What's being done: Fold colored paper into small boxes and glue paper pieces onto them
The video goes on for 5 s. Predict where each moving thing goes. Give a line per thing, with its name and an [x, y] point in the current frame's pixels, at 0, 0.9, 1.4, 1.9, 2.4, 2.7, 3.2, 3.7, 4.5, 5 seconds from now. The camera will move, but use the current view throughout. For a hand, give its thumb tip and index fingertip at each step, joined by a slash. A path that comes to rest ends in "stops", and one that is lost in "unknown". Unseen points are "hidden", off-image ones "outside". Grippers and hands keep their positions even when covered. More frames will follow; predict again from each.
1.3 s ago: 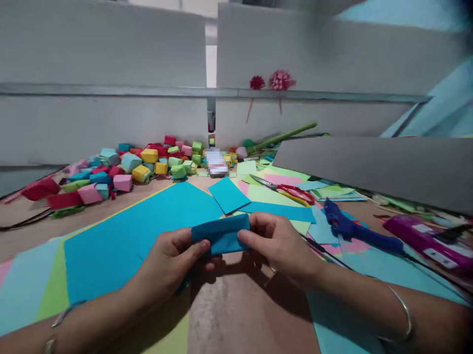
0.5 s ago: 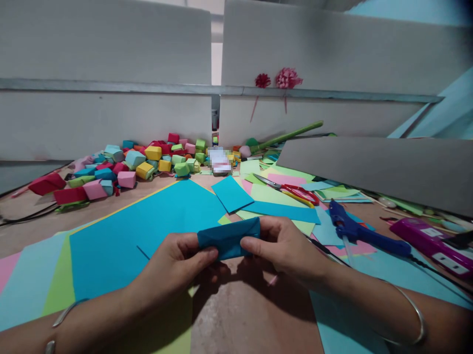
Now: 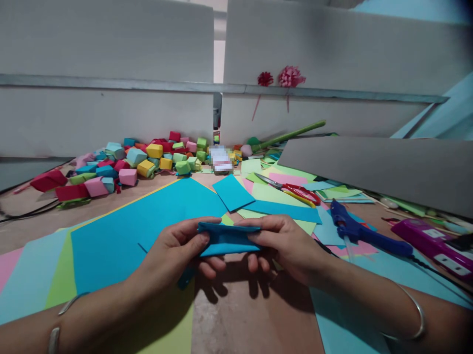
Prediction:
folded blue paper: [229, 240] [225, 245] [223, 261] [233, 281] [240, 274] [241, 274] [238, 283] [234, 280] [232, 264] [232, 271]
left hand: [211, 233]/[218, 223] [222, 252]/[223, 236] [217, 264]/[233, 238] [220, 295]/[238, 255] [235, 286]/[261, 286] [239, 293]/[262, 286] [229, 284]/[231, 293] [224, 278]/[222, 288] [217, 261]/[215, 270] [215, 265]/[225, 266]
right hand: [247, 235]/[230, 225] [239, 252]/[233, 259] [252, 252]/[244, 251] [245, 284]/[233, 285] [251, 271]/[250, 280] [245, 273]/[256, 282] [250, 268]/[237, 261] [243, 272]/[236, 280] [251, 250]/[244, 261] [250, 261]/[239, 269]

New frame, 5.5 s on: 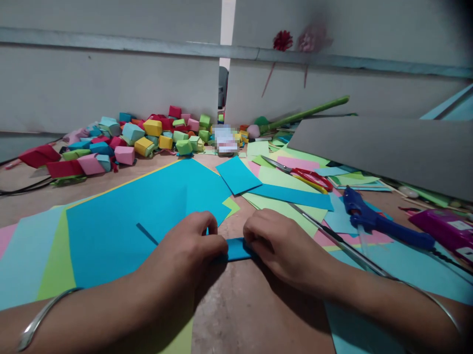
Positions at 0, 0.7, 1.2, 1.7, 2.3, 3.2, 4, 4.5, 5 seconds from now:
folded blue paper: [236, 249] [230, 249] [234, 250] [230, 249] [232, 251] [237, 257] [235, 257] [229, 267] [232, 260]
left hand: [220, 257]/[223, 269] [203, 292]/[210, 289] [222, 286]/[225, 281] [220, 303]/[208, 305] [223, 309]/[218, 266] [217, 263]/[229, 278] [220, 291]/[226, 293] [202, 290]/[205, 280] [213, 301]/[217, 303]
right hand: [259, 238]/[255, 249] [273, 286]/[272, 293] [268, 281]/[272, 289] [283, 276]/[284, 283] [266, 271]/[254, 257] [252, 242]/[254, 259] [252, 264]/[256, 273] [258, 272]/[261, 279] [257, 273]/[260, 280]

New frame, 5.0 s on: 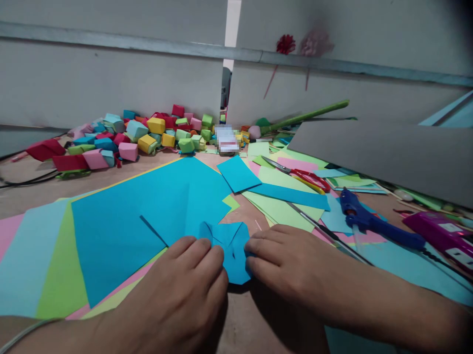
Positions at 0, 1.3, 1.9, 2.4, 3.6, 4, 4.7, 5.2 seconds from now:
folded blue paper: [231, 253] [232, 239] [230, 241] [228, 238] [233, 223] [233, 229] [232, 220] [223, 228]
left hand: [212, 289]/[216, 292] [217, 243]/[227, 246] [211, 242]/[212, 251] [210, 240]/[221, 220] [229, 224]/[220, 219] [225, 223]/[229, 216] [221, 220]/[219, 216] [241, 247]/[239, 209]
right hand: [254, 265]/[257, 273] [240, 250]/[246, 255] [242, 243]/[244, 243] [241, 242]/[241, 232] [246, 222]/[251, 226] [249, 223]/[236, 215] [265, 223]/[249, 220] [241, 236]/[236, 247]

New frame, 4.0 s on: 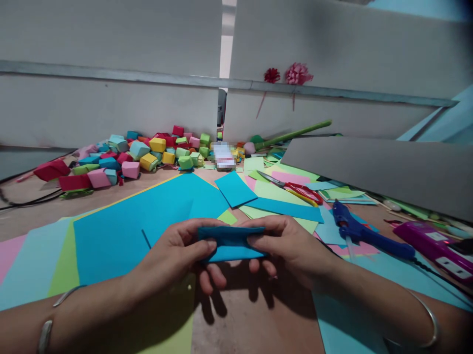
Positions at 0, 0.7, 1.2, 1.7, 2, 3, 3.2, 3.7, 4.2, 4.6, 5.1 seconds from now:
folded blue paper: [231, 244] [230, 235] [221, 244] [218, 242] [214, 241] [226, 246] [227, 246] [220, 260] [222, 248] [225, 235] [228, 250]
left hand: [223, 239]/[227, 231] [219, 236]/[218, 232] [238, 262]/[235, 225] [212, 247]/[229, 224] [213, 246]/[234, 227] [227, 251]/[243, 246] [227, 254]/[243, 251] [220, 241]/[218, 257] [214, 241]/[220, 248] [212, 232]/[211, 245] [217, 245]/[212, 259]
right hand: [246, 238]/[233, 230] [261, 237]/[246, 235] [238, 252]/[234, 262] [258, 236]/[241, 229] [238, 233]/[231, 241] [241, 223]/[254, 236] [241, 224]/[254, 236] [235, 237]/[249, 251] [235, 234]/[224, 225] [240, 218]/[231, 208] [242, 238]/[241, 243]

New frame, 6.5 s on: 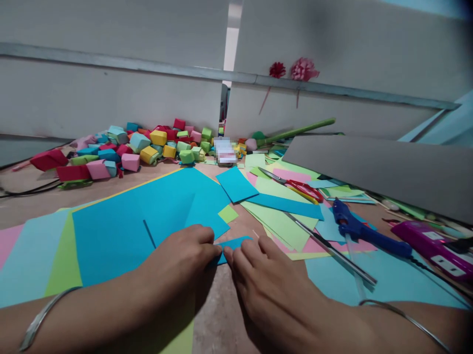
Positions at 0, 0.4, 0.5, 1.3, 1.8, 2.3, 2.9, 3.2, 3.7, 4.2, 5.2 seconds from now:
folded blue paper: [228, 249] [231, 249] [227, 248] [232, 250] [215, 255] [226, 247] [221, 230] [218, 239] [217, 244] [218, 244] [222, 254]
left hand: [215, 257]/[215, 273] [220, 259]/[221, 267] [218, 269]/[225, 263] [227, 318]/[230, 271] [224, 333]/[208, 274] [215, 258]/[223, 242] [206, 242]/[220, 233] [223, 242]/[216, 241] [209, 222]/[210, 217] [212, 221]/[215, 211] [217, 231]/[224, 228]
right hand: [241, 279]/[235, 267] [261, 266]/[259, 261] [249, 277]/[247, 264] [239, 285]/[243, 268] [242, 276]/[245, 268] [242, 241]/[236, 241] [230, 216]/[228, 229] [230, 207]/[228, 219] [233, 230]/[221, 203] [236, 228]/[220, 204] [239, 220]/[229, 203]

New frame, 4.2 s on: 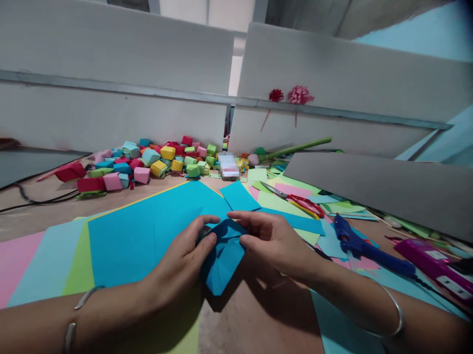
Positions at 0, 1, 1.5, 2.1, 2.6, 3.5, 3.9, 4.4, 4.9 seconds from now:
folded blue paper: [223, 256] [226, 265] [226, 270] [229, 281] [228, 280] [229, 281] [233, 274] [235, 264] [241, 272]
left hand: [218, 233]/[220, 224] [223, 242]/[229, 240] [220, 253]/[229, 247] [210, 278]/[226, 264] [211, 279]/[226, 263] [213, 252]/[221, 246] [207, 267]/[219, 267] [206, 266]/[220, 250] [222, 250]/[213, 263]
right hand: [240, 240]/[225, 217] [243, 233]/[234, 216] [246, 234]/[239, 235] [245, 249]/[243, 254] [246, 264]/[254, 269] [242, 254]/[229, 245] [255, 246]/[245, 256] [253, 245]/[244, 253] [258, 242]/[247, 248]

